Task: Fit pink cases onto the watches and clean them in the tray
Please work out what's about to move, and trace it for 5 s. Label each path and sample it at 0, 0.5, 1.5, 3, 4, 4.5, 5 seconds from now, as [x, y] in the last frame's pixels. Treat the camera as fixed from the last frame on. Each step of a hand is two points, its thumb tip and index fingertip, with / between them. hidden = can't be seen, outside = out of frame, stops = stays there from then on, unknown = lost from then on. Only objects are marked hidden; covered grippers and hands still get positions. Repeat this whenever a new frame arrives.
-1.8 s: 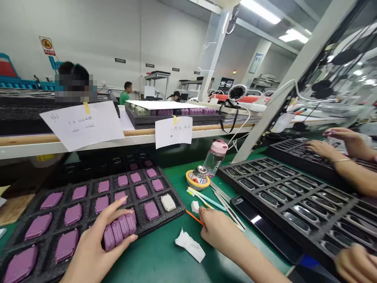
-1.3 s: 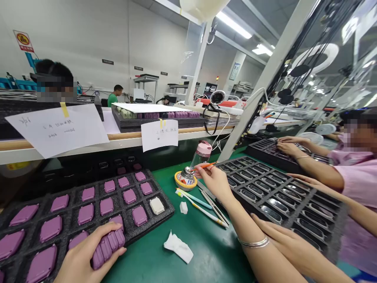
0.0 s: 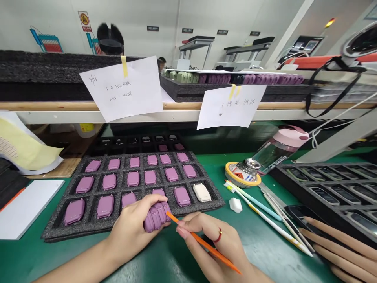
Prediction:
orange stick: [203, 243] [200, 240] [211, 228] [201, 253] [206, 233] [206, 244] [197, 250]
right hand: [183, 230]/[183, 235] [183, 230]/[181, 238] [190, 218]/[187, 225] [185, 232]/[187, 248] [185, 223]/[183, 228] [184, 223]/[183, 232] [183, 227]/[183, 244]

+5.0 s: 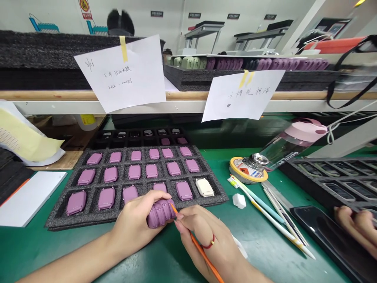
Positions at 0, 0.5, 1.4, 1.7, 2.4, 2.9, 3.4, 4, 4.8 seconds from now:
orange stick: [197, 245] [198, 249] [199, 248] [215, 236] [211, 238] [224, 228] [209, 231] [207, 227] [250, 240]
white and yellow toothbrush: [271, 218] [271, 218] [271, 218] [271, 218] [271, 218] [271, 218] [271, 218] [271, 218] [256, 199]
right hand: [184, 221]/[183, 238] [185, 221]/[182, 238] [184, 220]/[185, 240] [188, 219]/[188, 223] [187, 223]/[185, 226] [196, 212]/[197, 216] [187, 220]/[187, 226] [184, 219]/[184, 223] [258, 204]/[258, 211]

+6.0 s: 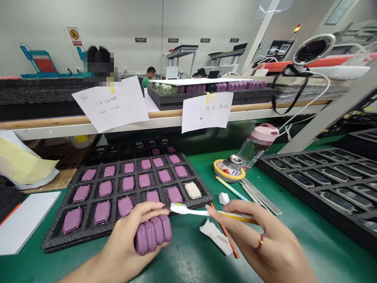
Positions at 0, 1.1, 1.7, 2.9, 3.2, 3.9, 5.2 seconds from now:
stack of purple watches: [153, 234] [149, 243] [150, 223] [148, 229] [144, 230] [144, 230] [144, 235]
white and yellow toothbrush: [215, 214] [228, 205] stops
left hand: [164, 240]/[163, 208] [161, 244]/[161, 217] [164, 250]/[140, 182] [165, 247]/[156, 205] [165, 236]/[156, 204] [163, 236]/[157, 207] [164, 235]/[156, 202]
right hand: [231, 225]/[207, 220] [183, 207]/[169, 184] [131, 253]/[147, 165] [133, 256]/[138, 176] [133, 255]/[137, 180] [134, 257]/[140, 177] [133, 257]/[134, 186]

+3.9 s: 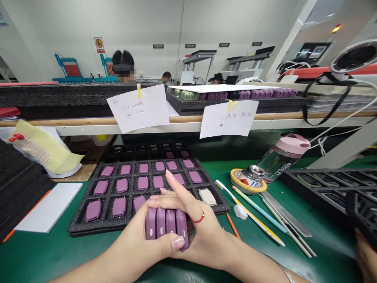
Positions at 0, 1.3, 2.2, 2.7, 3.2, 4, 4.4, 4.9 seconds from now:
stack of purple watches: [167, 225] [167, 229] [166, 234] [175, 227] [175, 228] [166, 232] [163, 240] [165, 245]
left hand: [185, 234]/[176, 206] [186, 233]/[175, 201] [179, 227]/[176, 204] [164, 260]/[178, 197] [171, 225]/[180, 201] [191, 249]/[180, 203] [185, 256]/[176, 208] [178, 247]/[176, 215]
right hand: [156, 249]/[167, 175] [155, 249]/[163, 183] [157, 241]/[165, 185] [163, 243]/[173, 175] [162, 242]/[171, 171] [156, 250]/[163, 187] [186, 267]/[182, 171] [181, 202]/[157, 179]

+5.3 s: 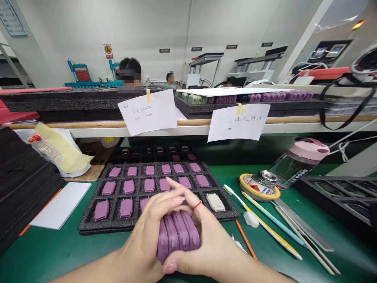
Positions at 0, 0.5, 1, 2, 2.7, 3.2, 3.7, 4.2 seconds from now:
stack of purple watches: [178, 234] [180, 231] [179, 232] [157, 219] [153, 222] [152, 223] [153, 222] [158, 219]
purple watch: hidden hidden hidden [171, 218] [169, 225] [169, 226] [168, 222] [176, 218]
clear screen film: hidden hidden hidden [171, 218] [165, 187] [164, 187] [169, 225] hidden
left hand: [186, 250]/[182, 201] [203, 267]/[184, 202] [203, 261]/[189, 215] [162, 205]/[178, 217] [155, 209]/[180, 210] [155, 205]/[180, 211] [157, 206]/[174, 205] [165, 201]/[174, 209]
right hand: [160, 271]/[166, 179] [165, 251]/[179, 176] [164, 248]/[175, 177] [171, 244]/[176, 230] [170, 255]/[177, 199] [173, 243]/[174, 193] [197, 258]/[172, 248] [170, 237]/[167, 200]

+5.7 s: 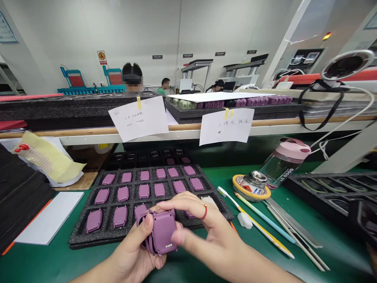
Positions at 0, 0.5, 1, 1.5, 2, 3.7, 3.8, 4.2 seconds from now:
stack of purple watches: [148, 234] [152, 235] [156, 236] [165, 248] [163, 232] [158, 235] [157, 233] [158, 236]
purple watch: [164, 232] [165, 234] [168, 231] [183, 248] [194, 191] [187, 194] stops
left hand: [155, 210]/[174, 220] [158, 212]/[170, 212] [166, 213]/[170, 214] [181, 232]/[180, 229] [163, 209]/[175, 217] [152, 203]/[170, 218] [152, 203]/[170, 218] [158, 210]/[169, 229]
right hand: [171, 227]/[158, 208] [188, 191]/[173, 192] [215, 246]/[208, 230] [189, 259]/[178, 227] [190, 200]/[185, 186] [205, 276]/[173, 253] unknown

